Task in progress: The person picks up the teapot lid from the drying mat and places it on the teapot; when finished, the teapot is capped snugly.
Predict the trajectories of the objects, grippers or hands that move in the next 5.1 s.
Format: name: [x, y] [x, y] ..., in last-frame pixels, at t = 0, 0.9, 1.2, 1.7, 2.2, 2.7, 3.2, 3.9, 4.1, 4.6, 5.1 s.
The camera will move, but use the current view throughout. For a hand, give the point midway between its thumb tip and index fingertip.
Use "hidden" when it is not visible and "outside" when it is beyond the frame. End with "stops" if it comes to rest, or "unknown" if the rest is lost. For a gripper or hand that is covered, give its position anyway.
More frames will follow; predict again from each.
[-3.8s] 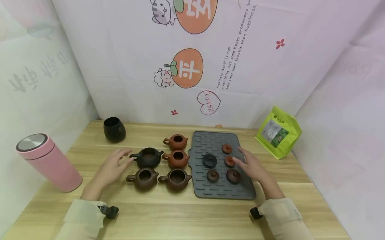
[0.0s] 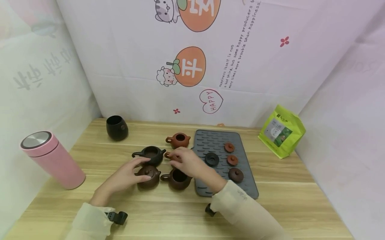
large dark brown teapot lid: [236, 175] [236, 175] [235, 174] [232, 173] [212, 165] [187, 170] [179, 174] stops
left hand: [155, 168] [182, 175] [182, 175] [183, 175] [182, 174] [182, 174] [182, 175] [168, 159] [157, 152] [150, 153] [150, 155]
right hand: [173, 160] [233, 164] [238, 171] [236, 172] [215, 165] [191, 169] [184, 172] [202, 158] [211, 156] [215, 158] [215, 158]

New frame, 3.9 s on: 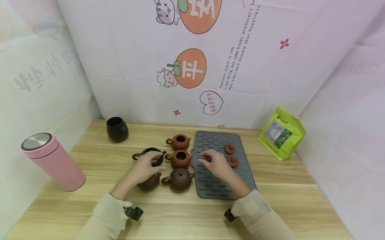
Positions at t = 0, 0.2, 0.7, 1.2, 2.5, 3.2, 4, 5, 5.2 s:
black teapot lid: [211, 161] [211, 161] [211, 160] [211, 160] [163, 148] [151, 153] stops
left hand: [168, 160] [157, 153] [151, 154] [151, 156] [151, 156] [151, 156] [161, 149] [185, 159] [185, 158]
right hand: [202, 159] [211, 157] [215, 159] [215, 160] [166, 147] [154, 152] [179, 142] [236, 159] [236, 161]

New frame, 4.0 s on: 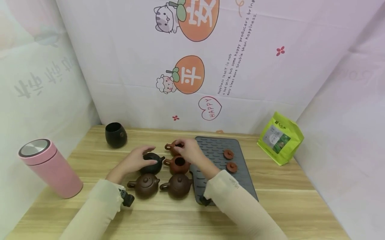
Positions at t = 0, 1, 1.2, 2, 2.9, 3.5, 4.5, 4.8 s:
red clay teapot lid: [232, 167] [231, 167] [231, 167] [205, 157] [179, 161] stops
red clay teapot lid: [229, 154] [229, 154] [229, 154] [229, 154] [229, 154] [229, 154] [227, 154] [216, 148]
left hand: [160, 154] [184, 163] [183, 163] [183, 163] [183, 164] [180, 143] stops
right hand: [178, 147] [235, 164] [235, 165] [208, 156] [182, 161] [207, 149] [231, 152] [219, 146]

